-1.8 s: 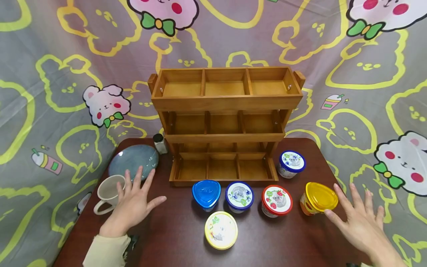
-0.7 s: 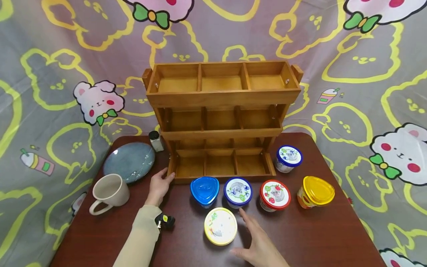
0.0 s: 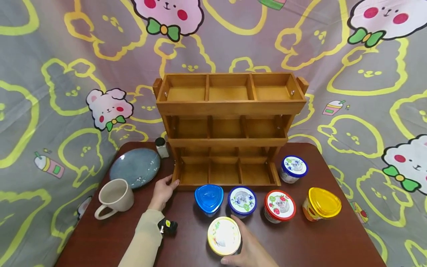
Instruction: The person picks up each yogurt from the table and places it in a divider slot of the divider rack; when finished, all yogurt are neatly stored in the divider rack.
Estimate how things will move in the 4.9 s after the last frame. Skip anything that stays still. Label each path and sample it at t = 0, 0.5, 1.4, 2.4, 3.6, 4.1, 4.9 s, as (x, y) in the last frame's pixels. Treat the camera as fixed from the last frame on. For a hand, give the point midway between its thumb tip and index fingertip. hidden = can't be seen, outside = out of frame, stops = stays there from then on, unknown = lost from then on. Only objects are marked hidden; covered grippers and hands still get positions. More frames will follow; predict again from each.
yogurt cup with round yellow-rimmed lid: (224, 237) (224, 239) (242, 211) (210, 66) (184, 81) stops
right hand: (227, 236) (226, 238) (243, 212) (214, 58) (185, 75) (187, 76) (215, 71)

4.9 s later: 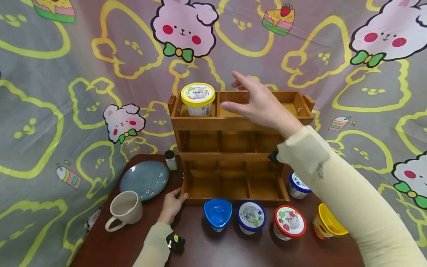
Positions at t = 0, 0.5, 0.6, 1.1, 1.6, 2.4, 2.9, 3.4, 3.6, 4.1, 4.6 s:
yogurt cup with triangular blue lid: (218, 214) (218, 214) (218, 214) (218, 214) (218, 214) (217, 214) (217, 213) (216, 214) (216, 214) (232, 211) (262, 173)
right hand: (227, 90) (272, 185) (272, 198) (260, 221) (234, 212) (215, 211) (215, 213) (214, 214) (214, 215) (230, 211) (260, 172)

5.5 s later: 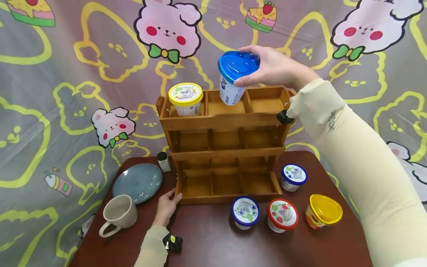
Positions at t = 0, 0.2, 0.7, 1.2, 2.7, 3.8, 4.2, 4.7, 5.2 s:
yogurt cup with triangular blue lid: (236, 76) (232, 81) (231, 94) (228, 94) stops
right hand: (238, 66) (234, 70) (229, 84) (227, 85) (290, 159) (245, 211) stops

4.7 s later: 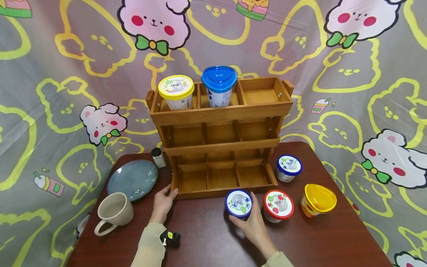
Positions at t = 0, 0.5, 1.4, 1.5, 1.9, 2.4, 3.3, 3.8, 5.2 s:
blueberry yogurt cup with round blue-rimmed lid: (238, 205) (239, 205) (242, 199) (245, 195) (256, 184) (287, 136) (278, 69) (268, 81) (265, 86)
right hand: (241, 205) (240, 206) (244, 199) (247, 195) (261, 184) (292, 134) (284, 59) (272, 72) (267, 83)

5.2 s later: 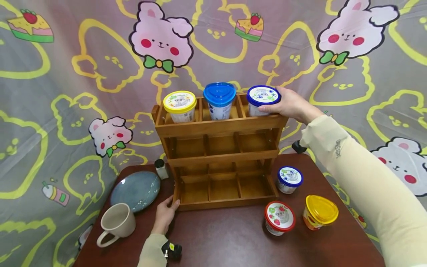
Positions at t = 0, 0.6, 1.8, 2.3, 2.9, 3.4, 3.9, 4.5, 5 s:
right hand: (265, 97) (264, 97) (296, 97) (313, 176) (297, 230) (291, 221) (283, 213) (277, 218) (277, 216)

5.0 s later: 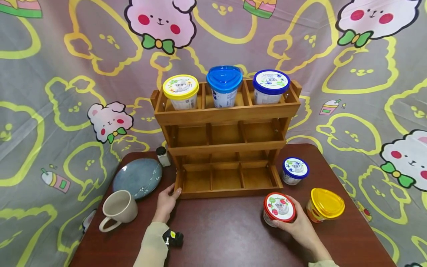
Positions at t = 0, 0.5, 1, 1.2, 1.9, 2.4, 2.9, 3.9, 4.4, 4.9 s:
strawberry yogurt cup with red-rimmed lid: (279, 209) (269, 197) (232, 177) (222, 173) (197, 171) (195, 175) stops
right hand: (280, 208) (270, 196) (233, 177) (222, 173) (198, 170) (195, 175) (197, 176) (214, 174) (294, 177) (341, 198)

